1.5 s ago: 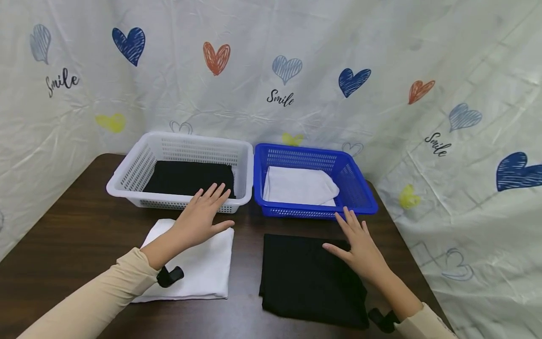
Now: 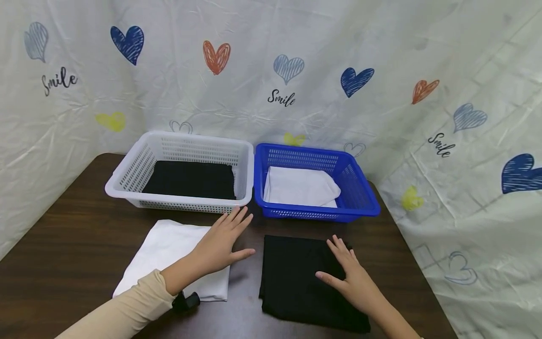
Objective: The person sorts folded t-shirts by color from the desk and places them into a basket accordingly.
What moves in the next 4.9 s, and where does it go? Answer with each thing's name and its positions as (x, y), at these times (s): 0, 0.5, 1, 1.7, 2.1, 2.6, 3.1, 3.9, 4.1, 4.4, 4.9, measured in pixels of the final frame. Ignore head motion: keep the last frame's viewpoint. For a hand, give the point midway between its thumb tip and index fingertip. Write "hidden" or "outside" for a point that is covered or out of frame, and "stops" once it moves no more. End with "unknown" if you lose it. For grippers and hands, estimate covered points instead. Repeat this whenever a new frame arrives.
right hand: (328, 256) (338, 261) (348, 266) (356, 265) (362, 265) (360, 267) (357, 269) (350, 276) stops

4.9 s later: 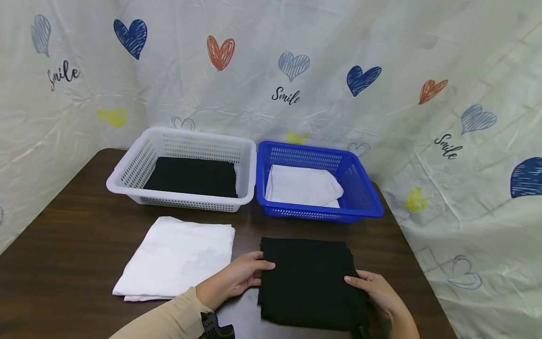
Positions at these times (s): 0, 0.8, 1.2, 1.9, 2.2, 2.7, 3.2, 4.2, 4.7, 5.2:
folded black t-shirt: (309, 282) (307, 276) (301, 272) (292, 266) (285, 260) (270, 251) (259, 241) (240, 221) (225, 202) (220, 184)
left hand: (276, 261) (275, 254) (267, 251) (254, 244) (248, 239) (232, 230) (221, 219) (198, 200) (186, 179) (180, 162)
right hand: (350, 276) (351, 272) (347, 266) (339, 263) (332, 256) (320, 243) (310, 233) (291, 212) (278, 195) (273, 175)

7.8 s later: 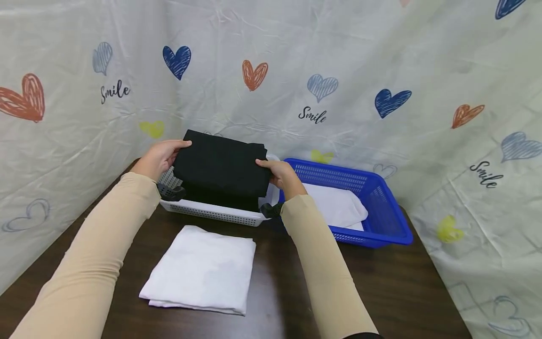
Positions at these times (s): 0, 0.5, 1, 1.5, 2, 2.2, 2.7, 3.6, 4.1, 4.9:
folded black t-shirt: (222, 165) (218, 171) (218, 177) (219, 180) (218, 183) (218, 183) (218, 186) stops
left hand: (198, 142) (196, 148) (192, 157) (190, 161) (194, 166) (196, 166) (195, 167) (192, 167) (188, 166) (171, 187)
right hand: (263, 162) (258, 166) (258, 172) (259, 174) (258, 178) (257, 179) (260, 180) (263, 177) (268, 178) (275, 189)

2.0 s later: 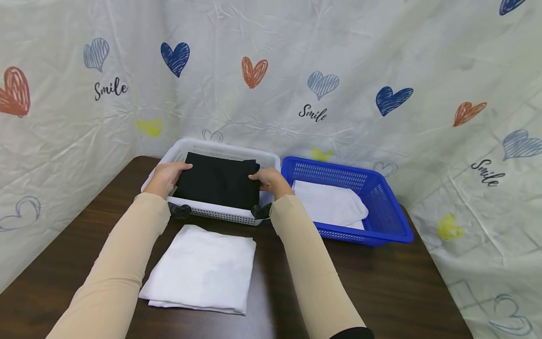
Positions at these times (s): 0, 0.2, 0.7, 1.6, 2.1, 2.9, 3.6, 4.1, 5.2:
left hand: (193, 165) (196, 164) (194, 166) (191, 166) (187, 165) (170, 186) (147, 214) (132, 226) (154, 255)
right hand: (258, 177) (257, 178) (260, 178) (263, 175) (268, 176) (276, 188) (279, 225) (279, 252) (266, 271)

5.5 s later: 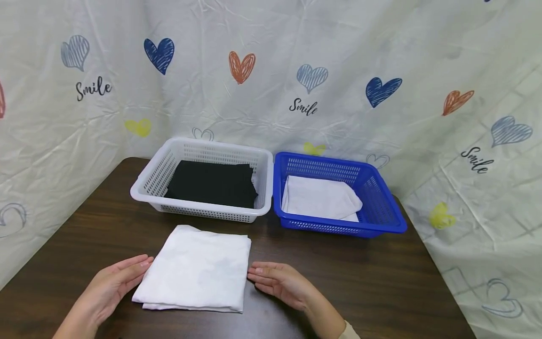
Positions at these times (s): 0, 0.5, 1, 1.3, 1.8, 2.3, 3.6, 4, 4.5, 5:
left hand: (154, 262) (156, 263) (157, 262) (161, 262) (169, 260) unknown
right hand: (260, 268) (259, 266) (253, 263) (248, 261) (248, 261) (246, 264) (241, 269) (243, 268) (248, 267) (254, 264)

